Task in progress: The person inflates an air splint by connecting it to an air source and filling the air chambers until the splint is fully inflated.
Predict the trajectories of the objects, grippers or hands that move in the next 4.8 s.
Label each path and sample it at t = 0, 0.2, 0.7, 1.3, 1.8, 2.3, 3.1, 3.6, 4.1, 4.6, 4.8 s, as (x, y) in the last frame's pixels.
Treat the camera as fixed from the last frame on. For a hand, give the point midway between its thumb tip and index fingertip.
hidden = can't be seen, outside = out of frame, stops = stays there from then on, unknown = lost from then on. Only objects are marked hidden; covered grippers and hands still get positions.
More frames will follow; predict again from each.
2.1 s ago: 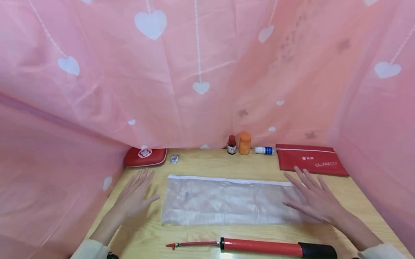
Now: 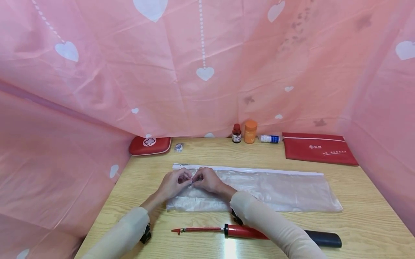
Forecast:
right hand: (198, 183) (198, 183) (197, 183) (197, 183) (198, 183) (199, 184) (200, 182) (201, 180) (204, 181) (204, 205) (206, 223)

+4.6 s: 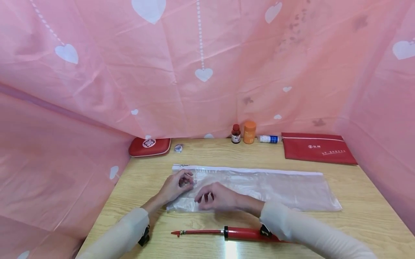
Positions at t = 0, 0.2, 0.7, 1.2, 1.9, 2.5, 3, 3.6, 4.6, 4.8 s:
red hand air pump with black handle and hose: (257, 235) (257, 235) (260, 234) (275, 226) (269, 215) (267, 207) (267, 208) (267, 208) (270, 211) (269, 211)
right hand: (204, 205) (205, 223) (192, 234) (192, 225) (197, 196) (204, 183) stops

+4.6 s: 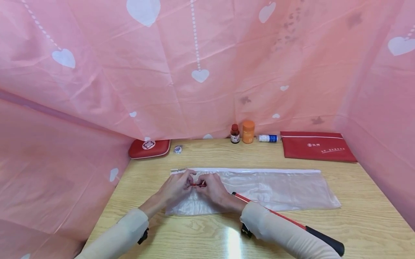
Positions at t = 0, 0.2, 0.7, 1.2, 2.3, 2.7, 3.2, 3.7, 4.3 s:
left hand: (200, 180) (201, 181) (199, 183) (200, 183) (200, 185) (208, 177) (259, 197) (275, 213) (276, 210)
right hand: (203, 187) (204, 185) (204, 183) (204, 183) (209, 179) (249, 185) (305, 216) (326, 234) (330, 225)

